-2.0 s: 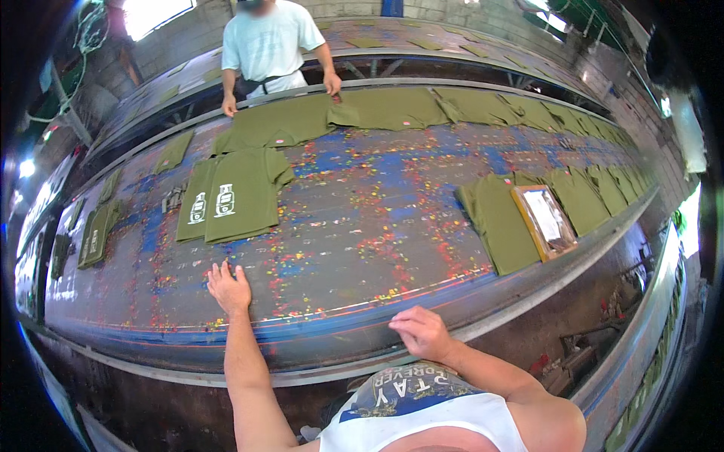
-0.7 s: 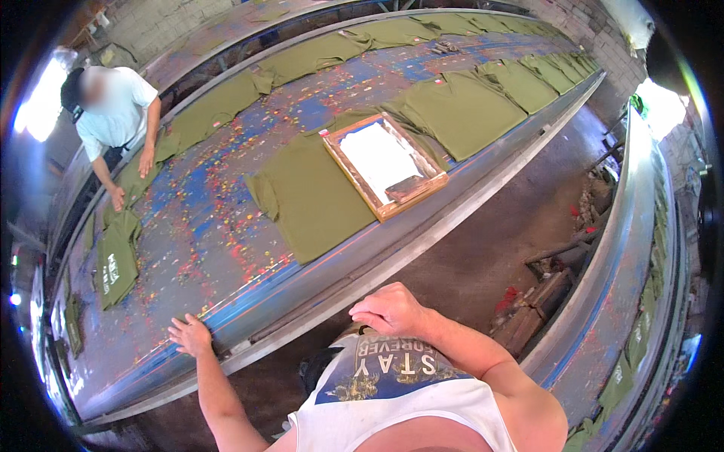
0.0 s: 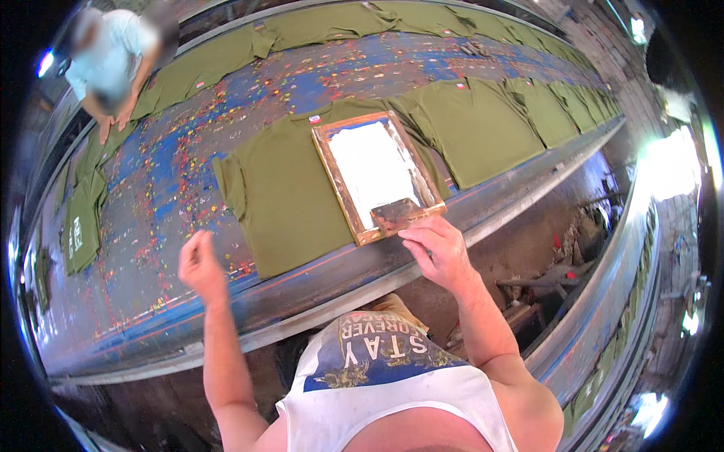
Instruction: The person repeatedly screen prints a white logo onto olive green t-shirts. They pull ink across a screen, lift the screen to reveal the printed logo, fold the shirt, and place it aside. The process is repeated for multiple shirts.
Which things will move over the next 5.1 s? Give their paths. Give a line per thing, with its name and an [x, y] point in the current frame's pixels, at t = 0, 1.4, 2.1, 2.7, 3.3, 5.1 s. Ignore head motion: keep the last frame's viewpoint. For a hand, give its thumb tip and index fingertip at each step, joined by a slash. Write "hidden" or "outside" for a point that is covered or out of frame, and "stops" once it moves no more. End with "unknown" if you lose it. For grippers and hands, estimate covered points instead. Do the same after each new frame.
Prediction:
wooden screen printing frame: [377, 175] [374, 171] [372, 171] [375, 163] [375, 161] [514, 148]
small wooden squeegee: [397, 216] [396, 208] [389, 191] [367, 131] [394, 202] [535, 163]
left hand: [204, 237]/[201, 232] [329, 203]/[314, 192] [331, 203]/[317, 191] [343, 211]/[332, 186] [339, 209]/[327, 185] [500, 171]/[498, 155]
right hand: [407, 247]/[402, 232] [416, 218]/[399, 211] [411, 204]/[395, 197] [381, 137]/[369, 133] [408, 221]/[395, 213] [541, 161]/[533, 153]

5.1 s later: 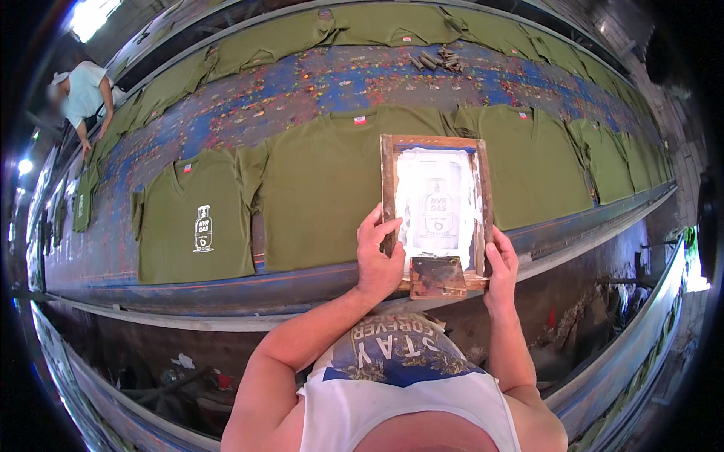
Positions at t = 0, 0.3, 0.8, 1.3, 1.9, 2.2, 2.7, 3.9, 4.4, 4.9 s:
wooden screen printing frame: [436, 212] [411, 200] [403, 196] [405, 196] [406, 192] [405, 193] [405, 191] [403, 189] [401, 187] [408, 195]
small wooden squeegee: [437, 277] [437, 277] [437, 277] [437, 277] [419, 245] [415, 234] [420, 242] [405, 197] [406, 237] [418, 248]
left hand: [398, 245]/[397, 220] [378, 235]/[380, 219] [372, 235]/[374, 222] [367, 233]/[368, 224] [369, 230]/[368, 226] [370, 227]/[369, 224] [370, 224]/[368, 221] [364, 218]/[347, 188] [366, 207]/[350, 182] [266, 250]/[259, 235]
right hand: [489, 242]/[487, 224] [466, 227]/[466, 209] [457, 228]/[459, 207] [453, 226]/[458, 204] [436, 271]/[425, 252] [431, 252]/[414, 235] [436, 260]/[422, 243] [425, 209]/[404, 197] [412, 260]/[406, 240] [301, 278]/[292, 277]

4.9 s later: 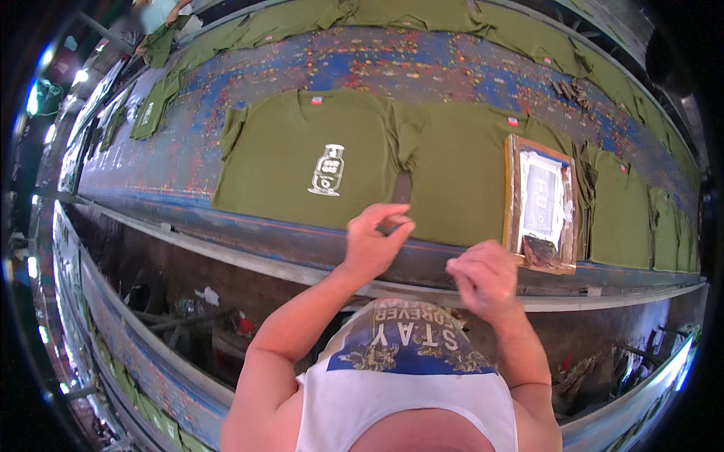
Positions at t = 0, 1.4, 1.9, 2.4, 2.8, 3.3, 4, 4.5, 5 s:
olive green t-shirt: [311, 158] [316, 160] [287, 143] [277, 126] [311, 14] [329, 67] stops
left hand: [406, 225]/[404, 208] [279, 128]/[290, 97] [218, 84]/[232, 59] [202, 33]/[217, 26] [248, 11]/[256, 3] [290, 113]/[293, 97] [288, 126]/[278, 114] [265, 155]/[251, 147] [458, 202]/[467, 181]
right hand: [454, 266]/[454, 265] [336, 235]/[337, 221] [303, 199]/[312, 194] [320, 15]/outside outside [371, 109]/[367, 105] [336, 206]/[325, 191] [497, 272]/[504, 268] [541, 286]/[548, 271]

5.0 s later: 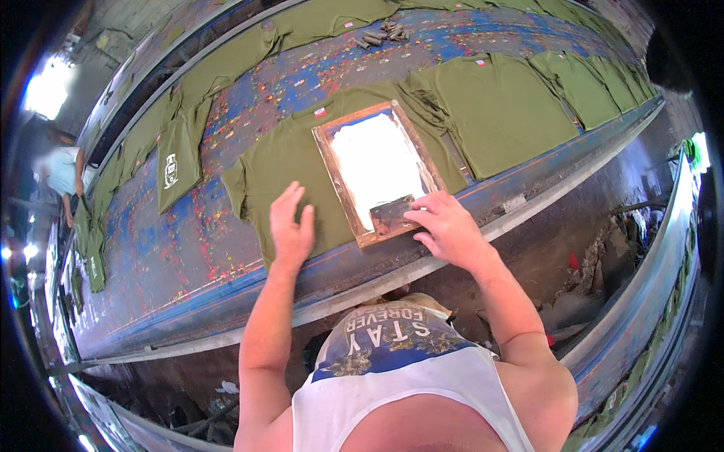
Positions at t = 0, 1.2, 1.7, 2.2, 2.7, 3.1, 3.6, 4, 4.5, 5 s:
small wooden squeegee: [395, 217] [359, 137] [405, 210] [372, 138] [401, 209] [373, 152] [395, 201] [375, 155] [394, 206] [364, 162]
left hand: [304, 210]/[298, 190] [334, 205]/[338, 183] [328, 207]/[332, 185] [346, 199]/[334, 183] [341, 201]/[333, 186] [342, 201]/[328, 184] [341, 200]/[327, 183] [341, 197]/[323, 179] [339, 193]/[322, 176] [333, 191]/[317, 176]
right hand: [421, 233]/[414, 217] [373, 131]/[356, 132] [428, 204]/[407, 199] [388, 135]/[367, 132] [416, 188]/[395, 185] [390, 143]/[368, 140] [408, 179]/[390, 177] [388, 144]/[371, 141] [410, 187]/[393, 182] [388, 152]/[371, 150]

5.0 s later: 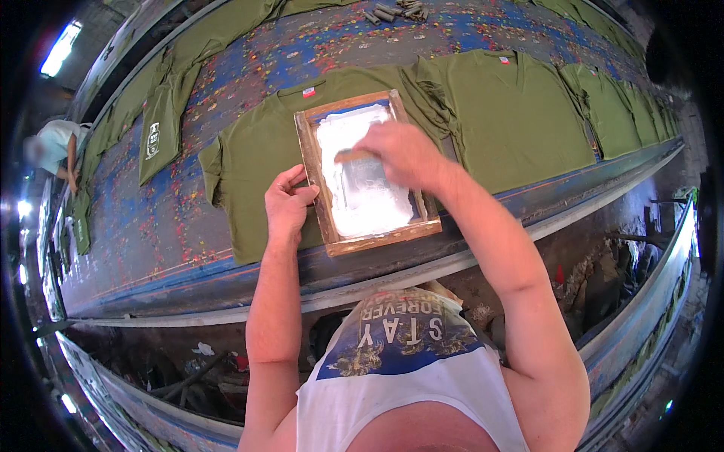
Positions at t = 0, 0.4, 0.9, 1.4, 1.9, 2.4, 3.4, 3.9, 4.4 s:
wooden screen printing frame: [365, 172] [363, 169] [363, 169] [359, 166] [358, 161] [415, 135] [543, 124] stops
small wooden squeegee: [358, 154] [363, 208] [354, 125] [377, 232] [553, 173] stops
left hand: [315, 187]/[301, 167] [313, 192]/[299, 173] [323, 200]/[311, 178] [325, 202]/[315, 181] [321, 207]/[319, 191] [344, 196]/[335, 176] [518, 147]/[519, 134] [508, 149]/[510, 139] [507, 149]/[508, 142]
right hand: [382, 154]/[362, 149] [396, 203]/[376, 199] [376, 124]/[354, 118] [400, 229]/[374, 219] [426, 206]/[432, 170] [455, 188]/[453, 152] [568, 154]/[566, 139] [562, 153]/[559, 137] [568, 162]/[569, 142]

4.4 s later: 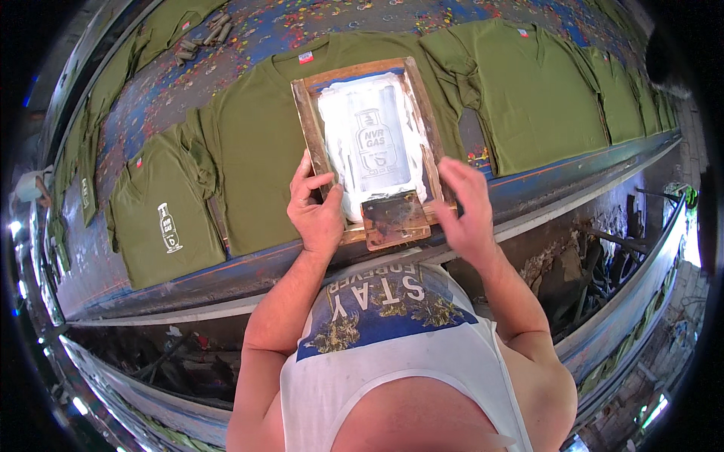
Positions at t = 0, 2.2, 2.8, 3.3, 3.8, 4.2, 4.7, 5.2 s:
wooden screen printing frame: [372, 150] [359, 134] [386, 150] stops
small wooden squeegee: [395, 219] [376, 197] [411, 213] stops
olive green t-shirt: [162, 211] [162, 211] [162, 211] [168, 218] [158, 206] [137, 202] [98, 234] [81, 152]
left hand: [337, 185]/[331, 179] [324, 157]/[318, 146] [224, 254]/[218, 245] [186, 272]/[173, 259] [111, 229]/[99, 199] [70, 225]/[63, 205] [35, 245]/[38, 240] [46, 194]/[42, 185]
right hand: [436, 203]/[440, 172] [385, 224]/[375, 201] [280, 283]/[268, 277] [222, 247]/[212, 244] [191, 275]/[183, 259] [148, 254]/[144, 253] [44, 223]/[36, 224] [63, 160]/[58, 162]

